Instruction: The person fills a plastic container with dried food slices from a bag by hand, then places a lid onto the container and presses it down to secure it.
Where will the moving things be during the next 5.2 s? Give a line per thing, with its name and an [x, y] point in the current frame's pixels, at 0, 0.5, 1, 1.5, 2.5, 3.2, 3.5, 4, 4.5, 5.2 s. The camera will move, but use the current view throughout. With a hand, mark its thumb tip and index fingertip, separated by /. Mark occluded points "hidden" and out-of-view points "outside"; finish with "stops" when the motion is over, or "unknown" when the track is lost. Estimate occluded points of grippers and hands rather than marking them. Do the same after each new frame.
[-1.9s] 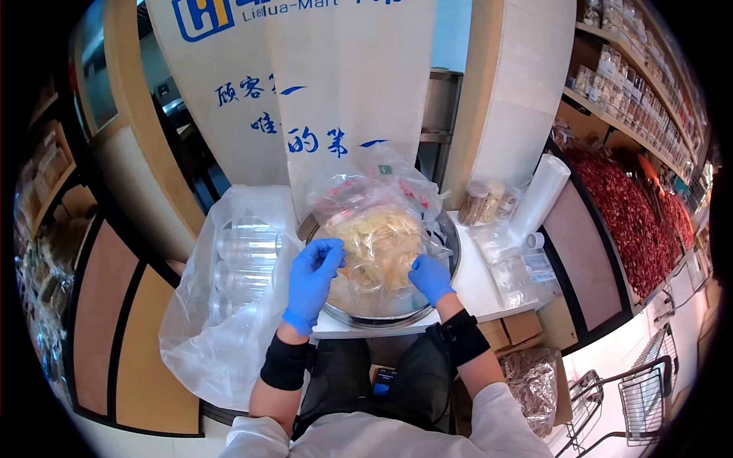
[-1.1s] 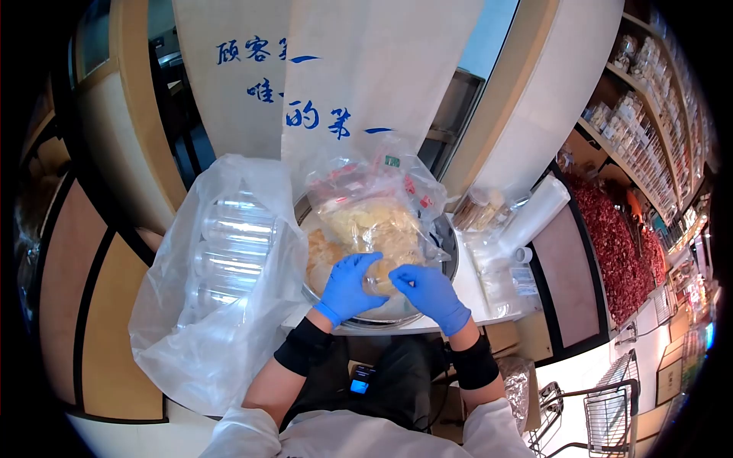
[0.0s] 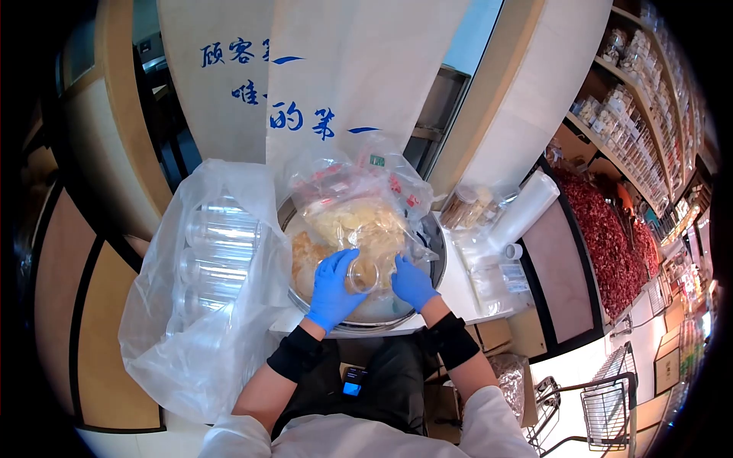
pale yellow dried slice: hidden hidden [395, 270] [378, 273] hidden hidden hidden hidden hidden hidden
pale yellow dried slice: hidden hidden hidden hidden hidden [396, 264] [367, 279] hidden hidden hidden
left hand: [367, 284]/[357, 250] [369, 287]/[360, 252] [367, 290]/[360, 253] [367, 294]/[362, 255] [372, 290]/[360, 253] [369, 292]/[360, 253] [368, 292]/[362, 255] [361, 292]/[369, 261] [369, 285]/[348, 247] [370, 288]/[354, 252]
right hand: [394, 268]/[396, 256] [392, 263]/[399, 255] [398, 267]/[404, 264] [382, 271]/[386, 268] [373, 278]/[380, 263] [407, 263]/[405, 258] [375, 284]/[375, 277] [356, 288]/[355, 288] [394, 268]/[396, 266] [376, 279]/[385, 266]

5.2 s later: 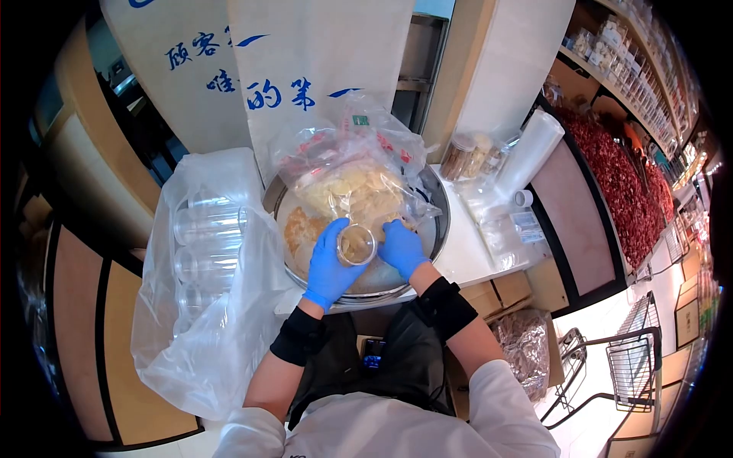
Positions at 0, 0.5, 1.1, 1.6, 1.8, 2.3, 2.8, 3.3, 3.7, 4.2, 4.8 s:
clear plastic jar: [355, 245] [356, 246] [360, 249] [360, 249] [360, 250] [358, 255] [355, 252] [356, 259] [358, 262] stops
pale yellow dried slice: hidden [404, 230] [376, 238] [370, 238] [364, 244] hidden hidden hidden hidden hidden hidden
left hand: [368, 256]/[344, 219] [367, 256]/[345, 219] [369, 262]/[350, 224] [371, 263]/[350, 223] [372, 263]/[352, 224] [365, 264]/[358, 228] [368, 261]/[349, 224] [363, 260]/[360, 231] stops
right hand: [378, 244]/[385, 230] [399, 229]/[406, 226] [374, 237]/[379, 230] [374, 234]/[380, 231] [368, 241]/[373, 238] [363, 259]/[362, 254] [368, 245]/[369, 237] [355, 264]/[355, 263] [359, 269]/[357, 267] [364, 258]/[362, 255] [368, 253]/[363, 249]

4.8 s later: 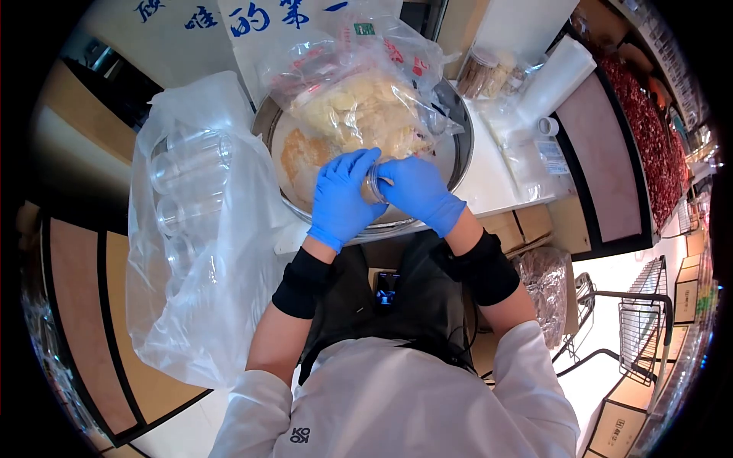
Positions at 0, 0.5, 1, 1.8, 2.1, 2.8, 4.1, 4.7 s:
clear plastic jar: [373, 185] [375, 182] [372, 178] [374, 178] [379, 177] [378, 187] [379, 186] [373, 168]
left hand: [381, 194]/[374, 149] [384, 199]/[377, 150] [381, 194]/[366, 142] [383, 196]/[374, 147] [383, 194]/[372, 144] [385, 204]/[379, 153] [392, 202]/[384, 151] [382, 184]/[360, 141]
right hand: [380, 176]/[374, 171] [389, 192]/[371, 176] [389, 182]/[375, 171] [391, 177]/[380, 174] [393, 190]/[378, 176] [399, 222]/[386, 192] [380, 195]/[369, 193] [401, 161]/[397, 145]

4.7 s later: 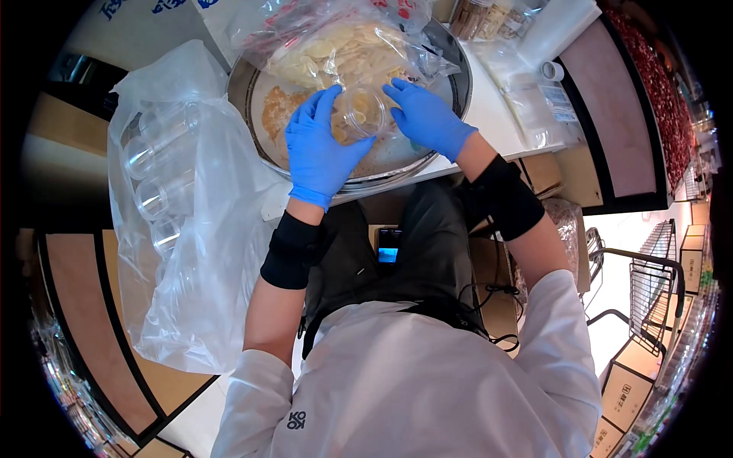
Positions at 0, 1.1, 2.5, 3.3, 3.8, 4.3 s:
clear plastic jar: [357, 116] [363, 118] [365, 127] [380, 137] [383, 138] [368, 111]
left hand: [370, 132]/[339, 86] [373, 131]/[343, 86] [359, 151]/[348, 100] [366, 154]/[365, 102] [369, 158]/[367, 103] [373, 137]/[337, 92]
right hand: [391, 107]/[386, 90] [381, 97]/[386, 86] [379, 115]/[378, 111] [397, 143]/[371, 136] [404, 133]/[374, 129] [419, 62]/[408, 60]

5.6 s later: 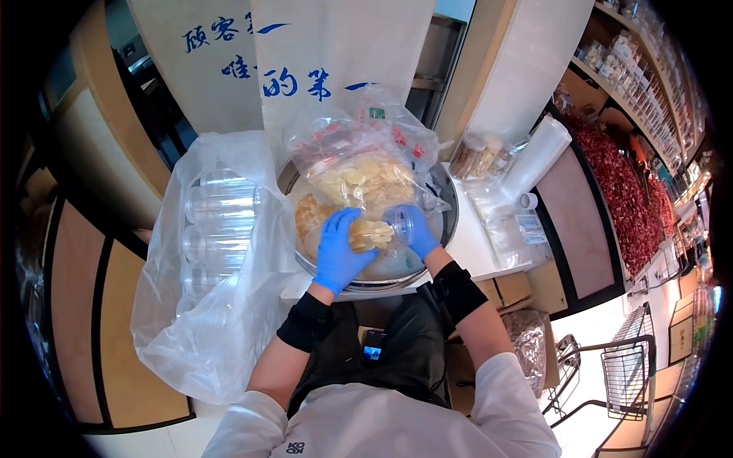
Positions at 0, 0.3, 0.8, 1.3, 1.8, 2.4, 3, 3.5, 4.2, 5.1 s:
pale yellow dried slice: hidden [417, 210] [406, 217] [387, 232] [382, 231] [365, 239] hidden hidden hidden hidden
left hand: [374, 248]/[358, 210] [371, 242]/[348, 207] [372, 243]/[350, 206] [373, 249]/[363, 209] [373, 249]/[364, 209] [373, 251]/[369, 211] [372, 253]/[375, 214] [372, 252]/[373, 213] [373, 241]/[345, 203] [375, 243]/[349, 205]
right hand: [388, 218]/[387, 212] [422, 212]/[425, 206] [409, 219]/[418, 206] [401, 225]/[394, 222] [403, 229]/[394, 217] [391, 239]/[375, 229] [402, 253]/[375, 231] [394, 272]/[373, 229] [428, 214]/[418, 210] [376, 236]/[379, 219]

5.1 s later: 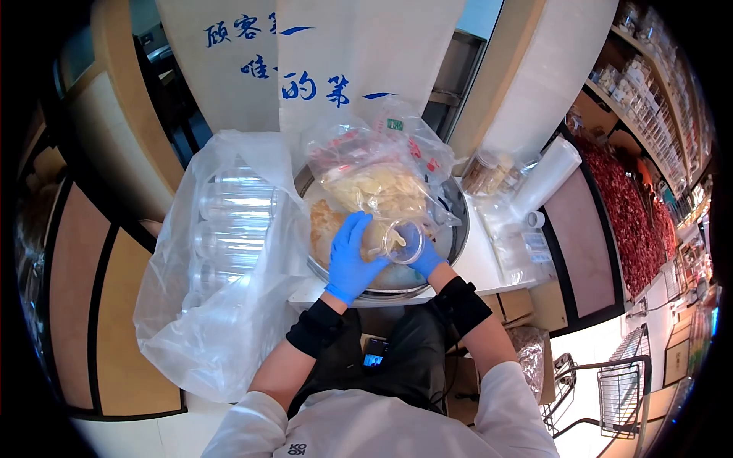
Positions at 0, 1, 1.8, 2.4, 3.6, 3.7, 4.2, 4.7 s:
pale yellow dried slice: hidden [434, 221] [397, 241] [391, 244] hidden hidden hidden hidden
left hand: [388, 253]/[365, 214] [385, 254]/[366, 215] [384, 257]/[375, 219] stops
right hand: [387, 245]/[391, 229] [432, 223]/[436, 213] [404, 241]/[402, 234] [400, 245]/[399, 239] [406, 243]/[404, 240] [405, 246]/[403, 242] [401, 257]/[392, 245] [404, 255]/[394, 247]

